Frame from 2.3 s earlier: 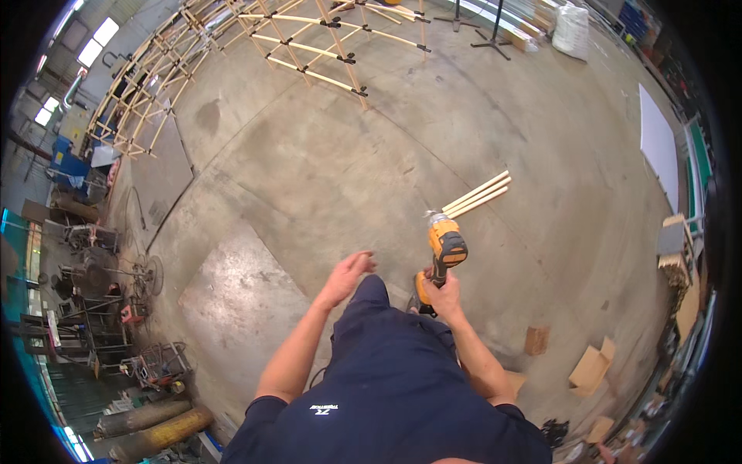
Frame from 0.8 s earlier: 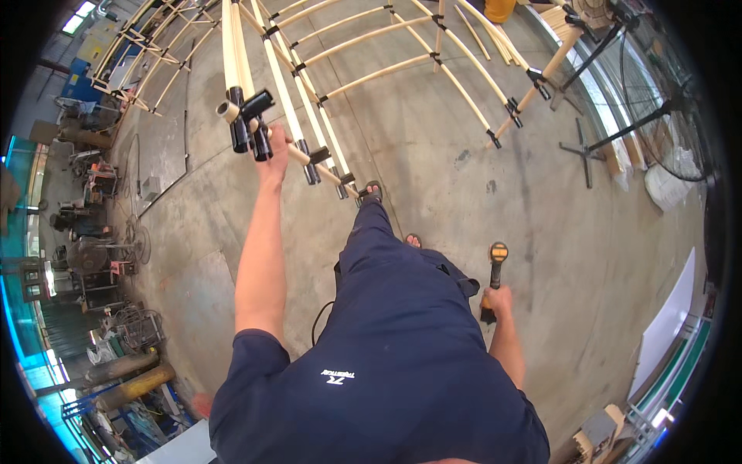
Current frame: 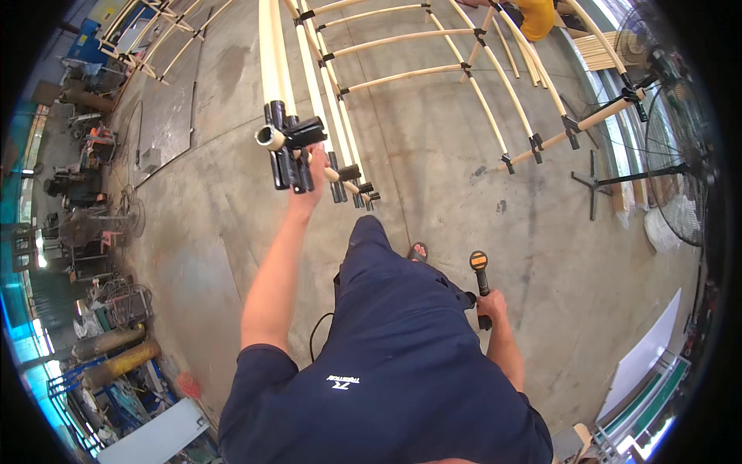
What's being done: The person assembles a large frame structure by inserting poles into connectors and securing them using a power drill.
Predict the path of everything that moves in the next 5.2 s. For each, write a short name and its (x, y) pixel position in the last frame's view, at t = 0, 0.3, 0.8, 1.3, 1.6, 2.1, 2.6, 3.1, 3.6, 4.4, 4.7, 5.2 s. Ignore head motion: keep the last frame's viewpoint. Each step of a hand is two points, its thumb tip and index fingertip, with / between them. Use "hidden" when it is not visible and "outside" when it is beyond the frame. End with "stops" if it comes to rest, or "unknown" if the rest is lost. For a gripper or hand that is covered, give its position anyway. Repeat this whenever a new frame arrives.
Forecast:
orange cordless power drill: (480, 278) (461, 294) (404, 276) (314, 197) (262, 159) (268, 118) (292, 114) (297, 115) (296, 117) stops
left hand: (321, 147)/(324, 160) (333, 172)/(321, 151) (271, 228)/(268, 224) (233, 162)/(235, 161) (246, 101)/(250, 100) (304, 65)/(309, 64) (340, 100)/(346, 98) (340, 114)/(345, 104) stops
right hand: (480, 301)/(485, 301) (453, 316)/(458, 319) (392, 304)/(399, 308) (305, 218)/(313, 220) (249, 154)/(257, 152) (270, 108)/(271, 111) (295, 111)/(297, 112) (300, 111)/(303, 111) (301, 112)/(304, 112) (301, 113)/(303, 114) (302, 115)/(305, 117) (301, 121)/(303, 121)

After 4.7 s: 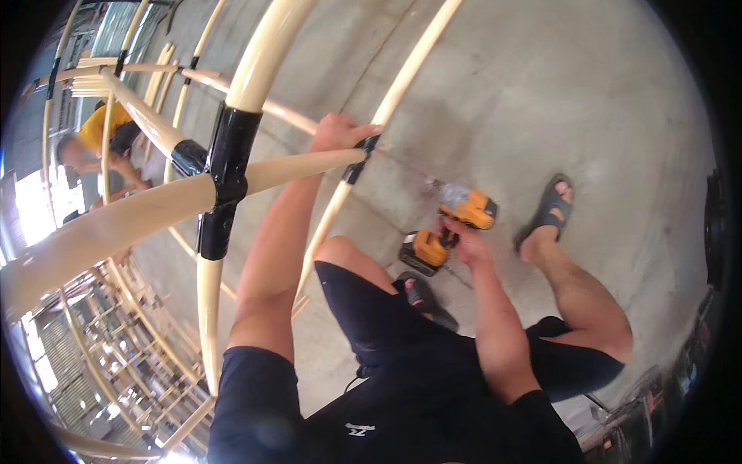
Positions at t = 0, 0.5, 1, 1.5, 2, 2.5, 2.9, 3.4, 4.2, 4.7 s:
orange cordless power drill: (457, 218) (461, 215) (471, 213) (463, 192) (464, 205) (458, 205) (456, 220) (458, 216) (458, 214) (448, 210)
left hand: (377, 130)/(351, 144) (376, 134)/(353, 147) (380, 126)/(361, 139) (378, 136)/(361, 141) (381, 149)/(373, 136) (373, 131)/(353, 143) (361, 171)/(362, 150) (371, 123)/(351, 134) (381, 162)/(392, 169) (382, 147)/(394, 152)
right hand: (443, 220)/(440, 213) (455, 210)/(451, 209) (467, 203)/(467, 203) (466, 184)/(463, 189) (458, 199)/(457, 199) (448, 202)/(446, 205) (436, 228)/(444, 225) (448, 208)/(450, 209) (446, 211)/(455, 206) (442, 210)/(446, 204)

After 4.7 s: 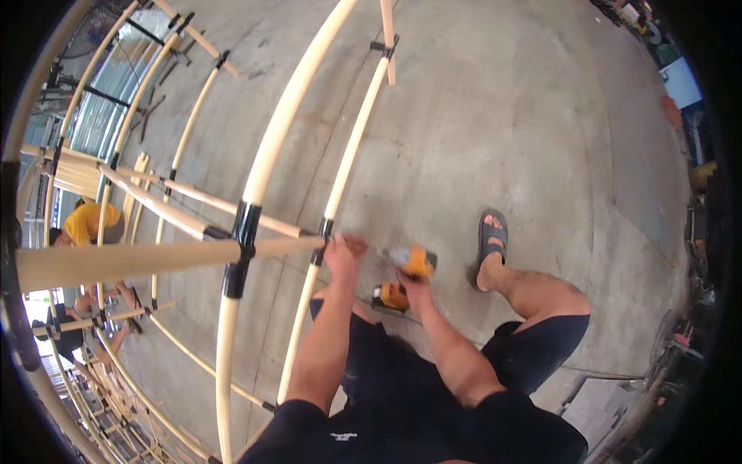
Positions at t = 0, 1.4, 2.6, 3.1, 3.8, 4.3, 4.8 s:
orange cordless power drill: (406, 273) (444, 212) stops
left hand: (344, 236)/(353, 238) (393, 309)/(389, 298) (463, 55)/(455, 80) outside outside outside outside
right hand: (401, 273)/(403, 269) (512, 143)/(505, 146) (618, 5)/(609, 5) outside outside outside outside

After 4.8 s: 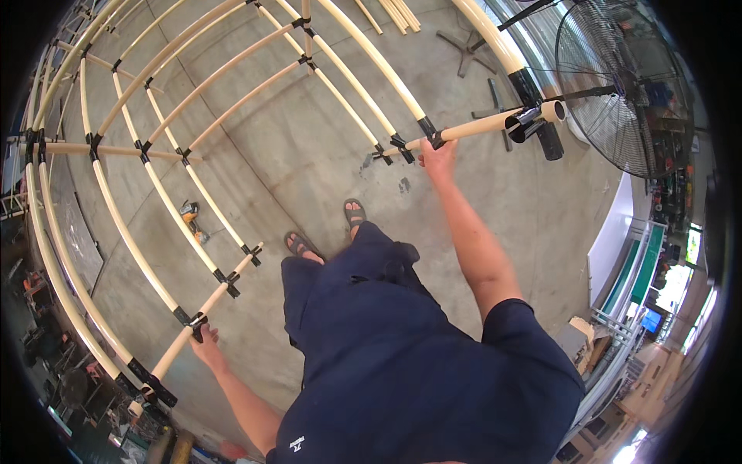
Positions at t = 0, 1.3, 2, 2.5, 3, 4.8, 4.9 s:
left hand: (205, 323)/(199, 321) (430, 141)/(416, 115) (441, 140)/(427, 140) (439, 145)/(429, 167) (379, 26)/(372, 30) (381, 20)/(380, 26) (383, 18)/(382, 24)
right hand: (429, 140)/(448, 136) (467, 214)/(469, 213) (473, 104)/(470, 100) (441, 39)/(443, 43) (406, 18)/(411, 21) stops

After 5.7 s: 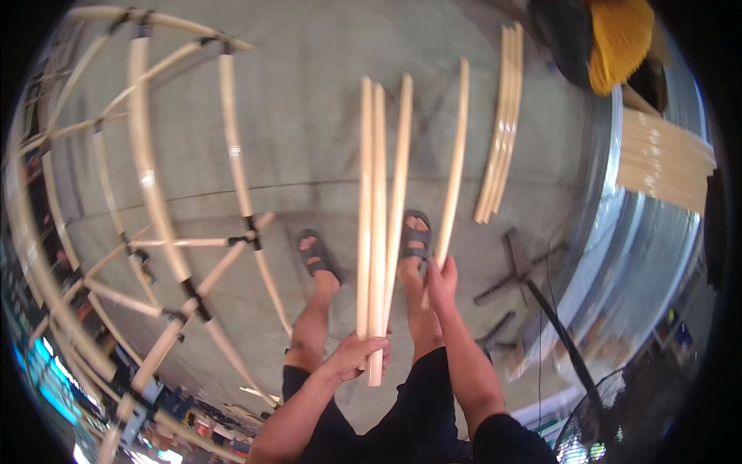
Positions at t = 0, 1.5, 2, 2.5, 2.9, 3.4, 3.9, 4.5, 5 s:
bundle of three beige poles: (380, 220) (348, 437) (340, 457) (287, 441) (223, 419) (142, 348) (109, 286) (116, 275) (116, 275)
single beige pole: (453, 180) (413, 355) (368, 365) (337, 414) (338, 412) (296, 420) (259, 413) (209, 399) (162, 455)
left hand: (385, 341)/(390, 334) (347, 455)/(350, 449) outside/(346, 462) (310, 461)/(314, 459) (231, 442)/(239, 438) (123, 372)/(128, 375) (80, 301)/(83, 294) (163, 368)/(174, 366) (127, 453)/(126, 453)
right hand: (429, 260)/(430, 262) (426, 374)/(430, 360) (394, 380)/(399, 376) (357, 425)/(363, 420) (341, 423)/(346, 417) (318, 451)/(323, 449) outside (250, 460)/(254, 456) outside

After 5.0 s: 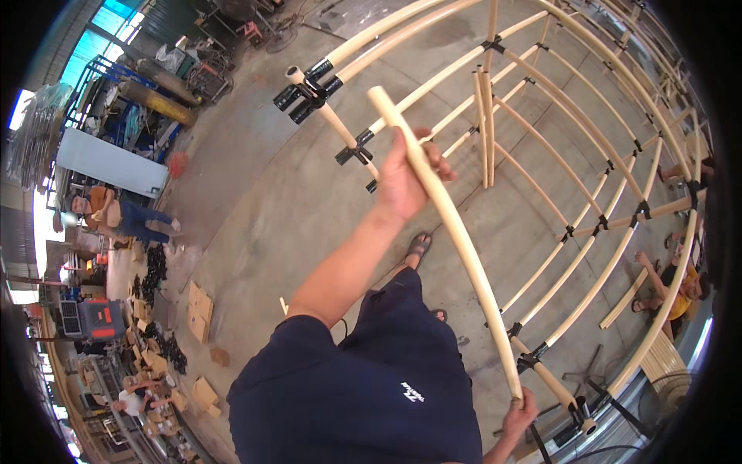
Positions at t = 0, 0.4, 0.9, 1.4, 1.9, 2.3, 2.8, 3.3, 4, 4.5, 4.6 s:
single beige pole: (459, 232) (434, 235) (453, 259) (496, 301) (505, 299) (516, 283) (503, 294) (483, 264) (391, 160) stops
left hand: (392, 129)/(428, 134) (336, 126)/(363, 127) (518, 392)/(552, 372) (531, 380)/(555, 374) (530, 377)/(560, 370) (548, 354)/(575, 348) (536, 366)/(565, 359) (330, 80)/(337, 90) (460, 147)/(457, 148) (321, 188)/(325, 200) (320, 128)/(322, 138)
right hand: (511, 394)/(520, 389) (520, 394)/(530, 388) (565, 378)/(560, 373) (581, 413)/(593, 408) (586, 414)/(599, 411) (584, 417)/(598, 414) (582, 416)/(596, 417) (582, 435)/(600, 400) (577, 460)/(577, 457) outside (524, 392)/(525, 396)

